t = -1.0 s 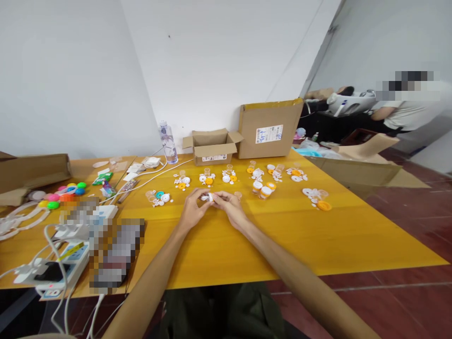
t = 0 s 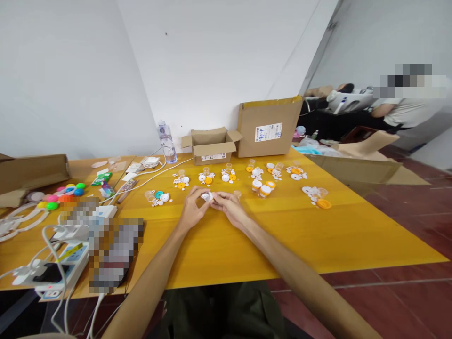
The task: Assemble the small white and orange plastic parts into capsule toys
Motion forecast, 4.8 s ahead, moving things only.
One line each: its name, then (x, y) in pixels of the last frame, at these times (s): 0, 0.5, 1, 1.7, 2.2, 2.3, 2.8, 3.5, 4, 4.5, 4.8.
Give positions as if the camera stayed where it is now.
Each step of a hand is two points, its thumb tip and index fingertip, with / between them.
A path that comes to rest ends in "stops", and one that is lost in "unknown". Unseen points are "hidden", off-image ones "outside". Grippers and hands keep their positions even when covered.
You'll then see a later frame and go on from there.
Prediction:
left hand: (210, 200)/(212, 193) (212, 200)/(211, 193) (211, 205)/(213, 202) (211, 208)/(211, 199) (211, 207)/(212, 199) (212, 207)/(212, 199) (213, 209)/(214, 203) (212, 206)/(214, 198) (212, 206)/(212, 196) (210, 204)/(211, 196) (213, 206)/(211, 192)

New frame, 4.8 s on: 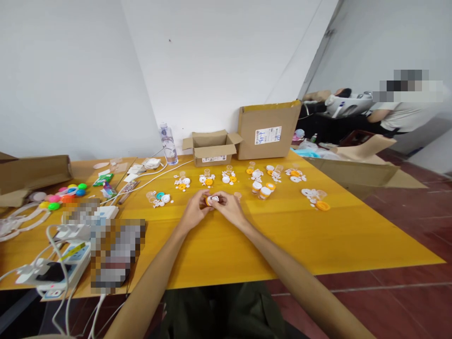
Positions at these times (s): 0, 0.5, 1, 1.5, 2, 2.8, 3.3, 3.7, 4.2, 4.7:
left hand: (214, 208)/(211, 193) (215, 207)/(213, 200) stops
right hand: (208, 201)/(208, 199) (208, 203)/(208, 200) (206, 203)/(207, 201) (207, 205)/(207, 201) (207, 205)/(207, 201) (206, 198)/(212, 208) (205, 202)/(207, 203) stops

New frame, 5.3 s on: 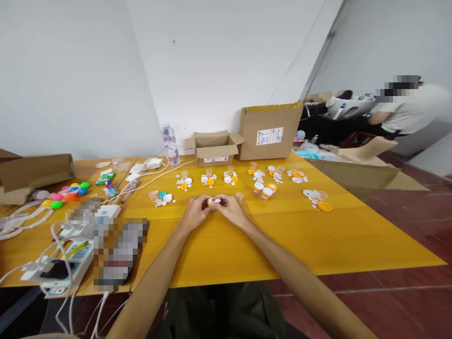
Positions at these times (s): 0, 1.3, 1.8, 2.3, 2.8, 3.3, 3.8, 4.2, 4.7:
right hand: (209, 203)/(209, 205) (216, 201)/(212, 196) (213, 205)/(211, 202) (213, 205)/(208, 201) (213, 208)/(206, 205) (213, 204)/(210, 206) (211, 212)/(212, 209) stops

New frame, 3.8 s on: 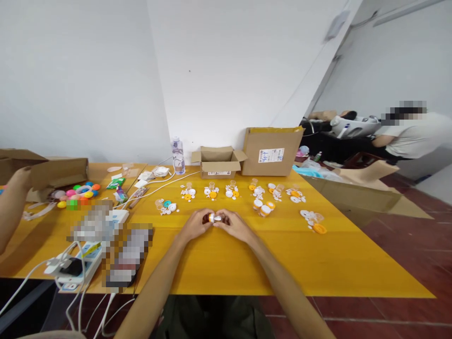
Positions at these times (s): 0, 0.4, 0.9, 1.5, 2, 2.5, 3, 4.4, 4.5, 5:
white and orange toy figure: (214, 218) (214, 218) (214, 218) (213, 219) (215, 218) (215, 218) (215, 218) (232, 210) (236, 212) (240, 214)
right hand: (213, 223)/(213, 220) (213, 222)/(214, 220) (214, 224)/(215, 221) (215, 219)/(216, 222) (213, 221)/(215, 220) (214, 221)/(215, 219) (214, 221)/(214, 221) (230, 214)/(226, 206) (232, 216)/(230, 208) (238, 215)/(237, 210)

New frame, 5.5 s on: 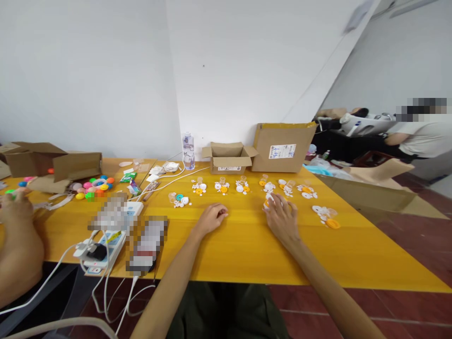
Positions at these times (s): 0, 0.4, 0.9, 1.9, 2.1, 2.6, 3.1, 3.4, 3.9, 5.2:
clear plastic capsule cup: (258, 211) (262, 210) (268, 208) stops
bunch of white toy parts with orange lid and clear cup: (326, 216) (326, 216) (326, 216) (322, 211) (320, 210) (311, 216) (302, 223) (296, 227) (238, 216) (219, 212)
left hand: (225, 215)/(228, 216) (222, 211)/(226, 212) (218, 210)/(222, 209) (218, 210)/(222, 208) (219, 210)/(223, 208) (220, 212)/(224, 211) (220, 212)/(223, 211) (221, 212)/(224, 210) (219, 204)/(221, 202) (278, 267)/(285, 249)
right hand: (265, 209)/(261, 195) (255, 222)/(254, 206) (263, 233)/(265, 214) (309, 202)/(324, 196) (306, 203)/(311, 202) unknown

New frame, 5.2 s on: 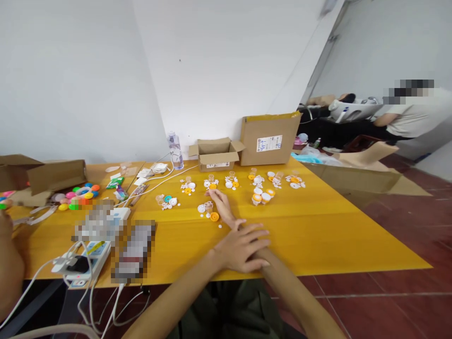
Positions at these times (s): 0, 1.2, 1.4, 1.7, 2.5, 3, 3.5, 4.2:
left hand: (266, 261)/(272, 242) (298, 283)/(297, 275) (285, 260)/(284, 255) (307, 301)/(304, 285) (271, 256)/(274, 265) (322, 321)/(315, 332) (243, 230)/(252, 224) (199, 214)/(204, 207)
right hand: (208, 190)/(206, 197) (232, 179)/(222, 185) (237, 181)/(228, 185) (239, 182)/(231, 187) (241, 182)/(234, 194) (244, 183)/(235, 196) (239, 183)/(232, 200) (205, 212)/(205, 206)

